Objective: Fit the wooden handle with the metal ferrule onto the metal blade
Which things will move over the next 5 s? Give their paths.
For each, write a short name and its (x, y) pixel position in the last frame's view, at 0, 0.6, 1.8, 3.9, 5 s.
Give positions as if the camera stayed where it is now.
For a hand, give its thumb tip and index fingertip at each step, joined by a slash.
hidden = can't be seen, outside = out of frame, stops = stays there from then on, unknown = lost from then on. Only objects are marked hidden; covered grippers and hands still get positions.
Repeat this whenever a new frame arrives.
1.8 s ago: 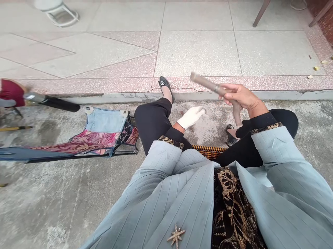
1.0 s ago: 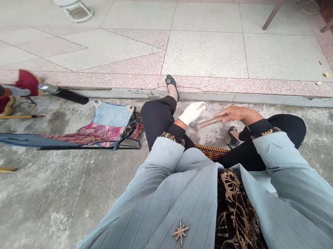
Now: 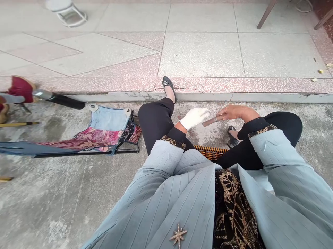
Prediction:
wooden stick handle with metal ferrule: (227, 85) (227, 86) (232, 86) (220, 104) (230, 84)
left hand: (209, 115)/(209, 115) (214, 119)/(213, 122) (213, 119)/(214, 121) (208, 111)/(207, 111) (211, 113)/(211, 118)

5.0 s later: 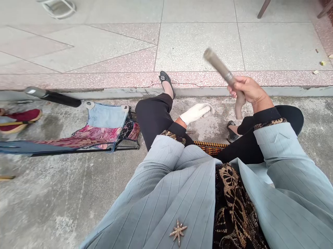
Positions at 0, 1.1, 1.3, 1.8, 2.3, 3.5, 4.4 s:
wooden stick handle with metal ferrule: (229, 77) (222, 89) (228, 83) (219, 113) (232, 73) (226, 79) (220, 96)
left hand: (210, 108)/(210, 113) (210, 106)/(211, 112) (214, 113)/(214, 118) (210, 112)/(210, 115) (211, 110)/(210, 114) (211, 110)/(211, 115) (208, 105)/(209, 111)
right hand: (231, 85)/(223, 86) (226, 96)/(220, 96) (227, 85)/(226, 86) (224, 114)/(223, 114) (231, 79)/(226, 80) (227, 89)/(224, 88) (226, 101)/(219, 99)

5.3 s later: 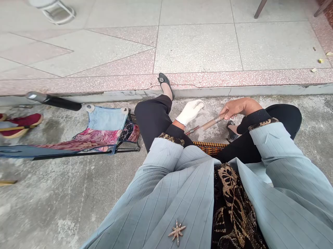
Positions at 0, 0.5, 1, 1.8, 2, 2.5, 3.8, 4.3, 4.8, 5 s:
wooden stick handle with metal ferrule: (219, 119) (226, 80) (222, 84) (216, 92) (214, 92) (212, 94) (225, 76) (219, 114) (228, 80) (222, 86)
left hand: (203, 103)/(204, 109) (208, 108)/(208, 113) (209, 108)/(209, 114) (204, 101)/(206, 102) (203, 100)/(206, 103) (203, 104)/(204, 108) (210, 110)/(208, 113) (204, 104)/(204, 109) (207, 111)/(208, 114) (207, 112)/(208, 116)
right hand: (226, 122)/(222, 122) (224, 81)/(224, 82) (224, 90)/(224, 87) (222, 96)/(215, 96) (218, 95)/(211, 94) (213, 95)/(208, 95) (225, 80)/(223, 77) (224, 115)/(219, 112) (226, 82)/(225, 82) (224, 91)/(224, 90)

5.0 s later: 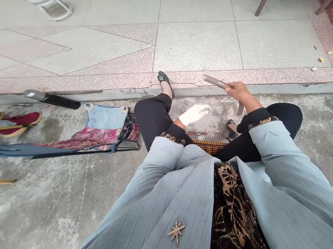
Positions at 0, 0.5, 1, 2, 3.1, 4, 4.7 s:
wooden stick handle with metal ferrule: (222, 85) (220, 113) (218, 85) (218, 94) (217, 88) (214, 99) (218, 87)
left hand: (207, 111)/(208, 115) (202, 104)/(204, 109) (206, 105)/(206, 108) unknown
right hand: (224, 89)/(225, 89) (224, 114)/(223, 112) (221, 92)/(217, 91) (224, 101)/(217, 101) (224, 95)/(217, 96) (222, 105)/(212, 100) (221, 93)/(218, 89)

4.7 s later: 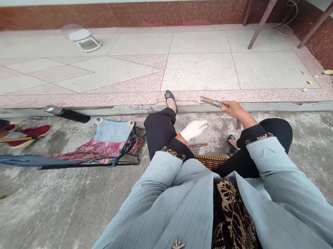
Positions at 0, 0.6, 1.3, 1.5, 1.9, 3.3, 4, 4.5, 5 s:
wooden stick handle with metal ferrule: (219, 104) (215, 108) (215, 113) (216, 105) (213, 129) (215, 109) (221, 103) (217, 135) (217, 109)
right hand: (222, 110)/(219, 105) (222, 114)/(214, 109) (220, 119)/(212, 117) (218, 109)/(215, 107) (221, 131)/(213, 129) (218, 113)/(216, 111) (223, 107)/(221, 104) (223, 134)/(220, 134) (219, 113)/(215, 110)

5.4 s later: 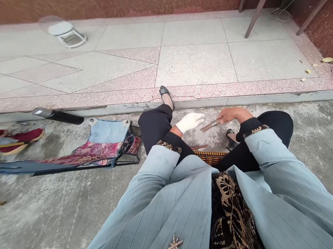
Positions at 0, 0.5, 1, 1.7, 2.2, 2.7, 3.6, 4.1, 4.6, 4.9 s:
wooden stick handle with metal ferrule: (214, 123) (218, 103) (211, 129) (213, 133) (212, 107) (214, 103) (214, 132) (214, 107) (219, 92) (217, 97)
right hand: (220, 125)/(218, 124) (221, 106)/(218, 103) (221, 129)/(212, 126) (222, 130)/(214, 129) (217, 111)/(212, 106) (223, 112)/(213, 106) (224, 130)/(216, 129) (218, 112)/(214, 108) (224, 102)/(215, 97) (221, 103)/(217, 97)

